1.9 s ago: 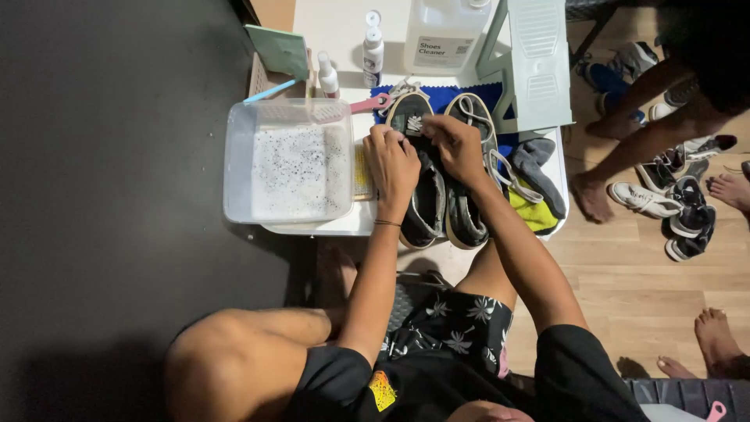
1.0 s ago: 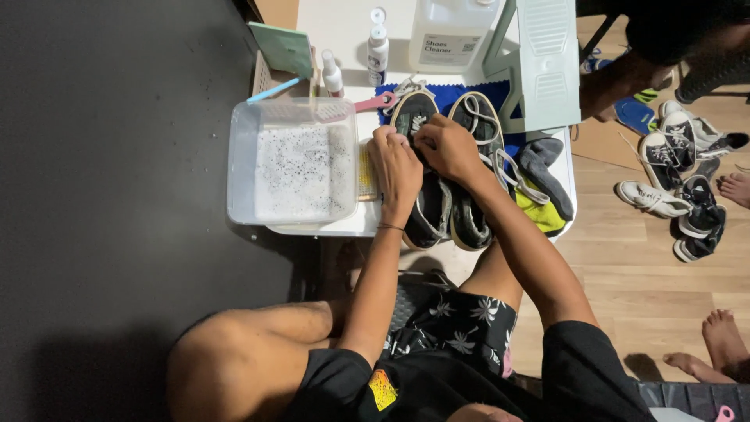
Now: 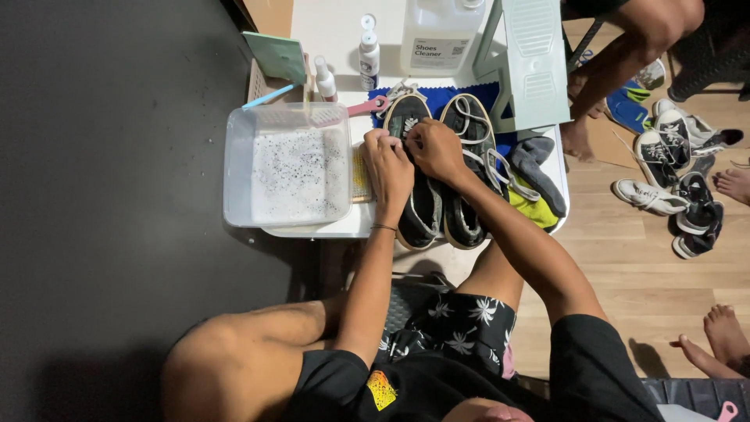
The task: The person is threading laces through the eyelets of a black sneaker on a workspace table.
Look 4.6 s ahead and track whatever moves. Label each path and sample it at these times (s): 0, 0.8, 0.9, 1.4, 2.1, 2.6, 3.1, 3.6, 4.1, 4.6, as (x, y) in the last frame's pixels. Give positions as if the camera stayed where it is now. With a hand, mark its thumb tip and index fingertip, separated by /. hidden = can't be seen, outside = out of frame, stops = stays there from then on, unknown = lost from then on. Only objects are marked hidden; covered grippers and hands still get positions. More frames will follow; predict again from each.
white shoelace: (414, 131) (411, 134) (410, 134) (411, 133) (411, 132) (410, 131) (407, 132) (406, 133) (372, 158) (339, 209)
left hand: (397, 148)/(400, 152) (402, 151)/(403, 156) (403, 151)/(403, 156) (399, 152)/(401, 156) (398, 142)/(398, 148) (398, 142)/(397, 146) (391, 141)/(394, 146) (389, 131)/(398, 129) (302, 200)/(299, 188) (191, 378)/(195, 375)

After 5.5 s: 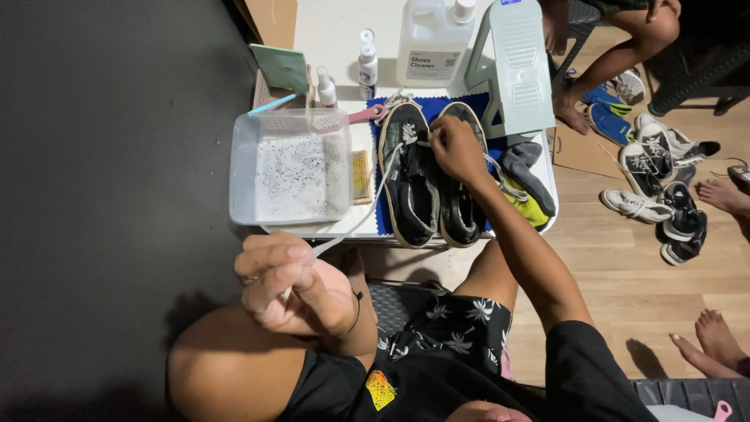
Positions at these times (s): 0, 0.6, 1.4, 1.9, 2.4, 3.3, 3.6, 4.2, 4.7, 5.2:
left hand: (298, 278)/(296, 274) (327, 230)/(320, 214) (338, 209)/(334, 204) (344, 204)/(341, 198) (356, 194)/(357, 187) (365, 159)/(365, 155) (376, 146)/(379, 141) (385, 152)/(389, 146) (388, 154)/(392, 148) (403, 139)/(406, 137)
right hand: (430, 136)/(431, 128) (451, 151)/(459, 150) (607, 192)/(605, 185) (733, 225)/(712, 212) outside (443, 132)/(456, 102) (435, 144)/(435, 129) (451, 137)/(444, 127) (471, 126)/(471, 115) (453, 143)/(449, 128)

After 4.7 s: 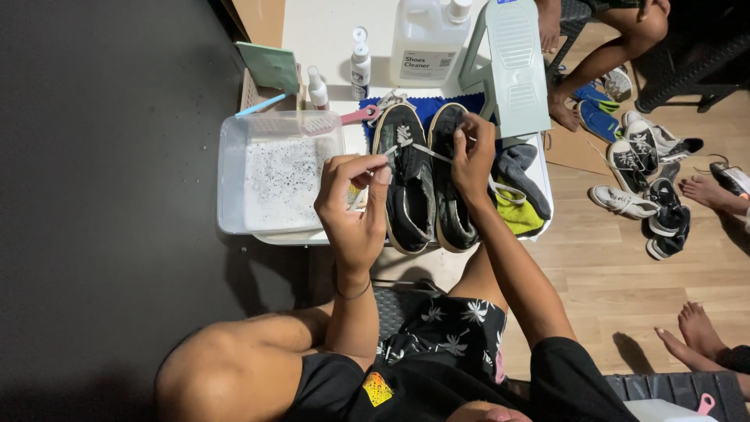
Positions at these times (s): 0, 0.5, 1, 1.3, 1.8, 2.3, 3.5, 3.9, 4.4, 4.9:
left hand: (383, 166)/(386, 159) (398, 148)/(401, 146) (403, 146)/(406, 143) (403, 147)/(405, 144) (401, 148)/(401, 148) (404, 148)/(406, 150) (408, 149)/(411, 150) stops
right hand: (465, 129)/(466, 118) (447, 146)/(443, 130) (420, 165)/(416, 165) (412, 157)/(419, 156) (420, 149)/(418, 147) stops

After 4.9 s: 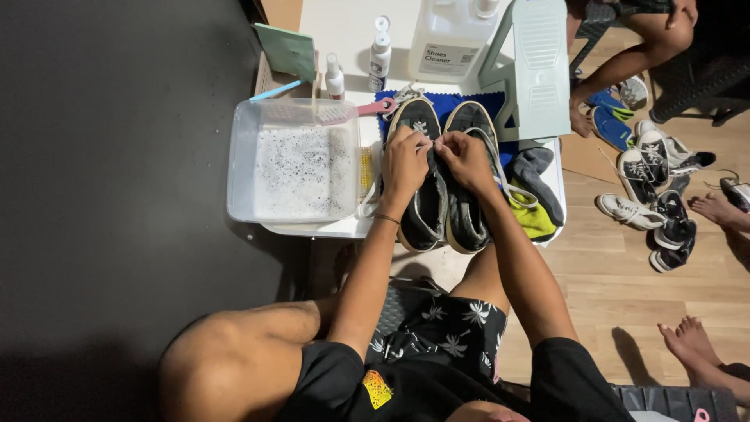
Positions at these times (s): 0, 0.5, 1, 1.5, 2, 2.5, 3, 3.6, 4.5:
white shoelace: (425, 136) (438, 141) (443, 143) (458, 146) (467, 155) (458, 153) (452, 158) (452, 157) (431, 144)
left hand: (425, 145)/(428, 148) (431, 137)/(433, 135) (432, 147)/(430, 144) (430, 149)/(430, 147) (429, 150)/(431, 148) (389, 143)/(397, 129) (405, 147)/(407, 141) (414, 158)/(405, 135) (406, 152)/(405, 158)
right hand: (433, 145)/(435, 143) (453, 135)/(453, 139) (480, 123)/(475, 123) (607, 138)/(625, 127) outside (743, 215)/outside (726, 241)/(702, 252) (500, 179)/(496, 162) (448, 125)/(440, 121)

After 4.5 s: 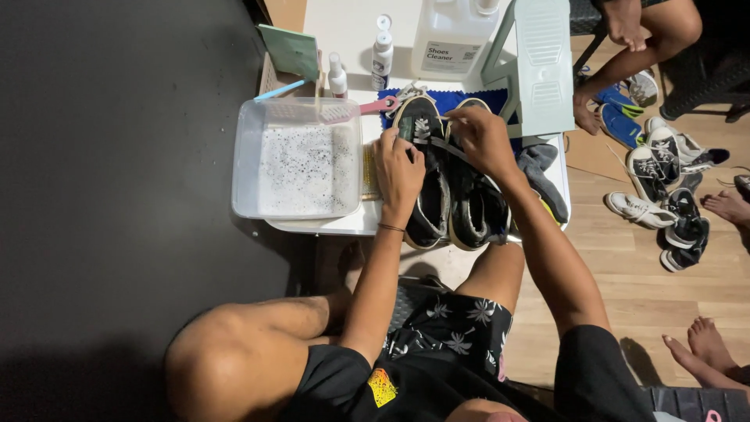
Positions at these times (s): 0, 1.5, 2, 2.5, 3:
white shoelace: (436, 141) (423, 136) stops
right hand: (453, 122)/(445, 117) (421, 150)/(421, 147) stops

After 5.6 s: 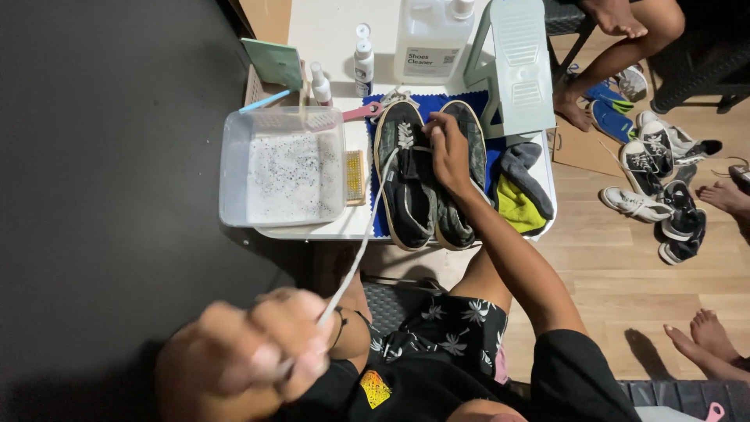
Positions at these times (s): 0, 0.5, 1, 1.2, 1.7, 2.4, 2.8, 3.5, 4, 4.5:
white shoelace: (389, 166) (406, 138) (413, 145) (417, 146) (440, 155) (438, 157) (427, 147) (407, 139) stops
left hand: (282, 368)/(262, 368) (400, 135)/(393, 128) (403, 158)/(401, 162) (409, 155)/(398, 156) (400, 162)/(398, 165) (393, 158)/(396, 159) (399, 157)/(395, 158) (395, 156)/(394, 155) stops
right hand: (437, 127)/(430, 115) (438, 131)/(427, 128) (441, 165)/(448, 160) (448, 161)/(453, 161) (597, 188)/(593, 187) (604, 196)/(598, 194) (459, 138)/(446, 126) (410, 148)/(411, 146) (407, 155)/(409, 152) (403, 155)/(411, 154)

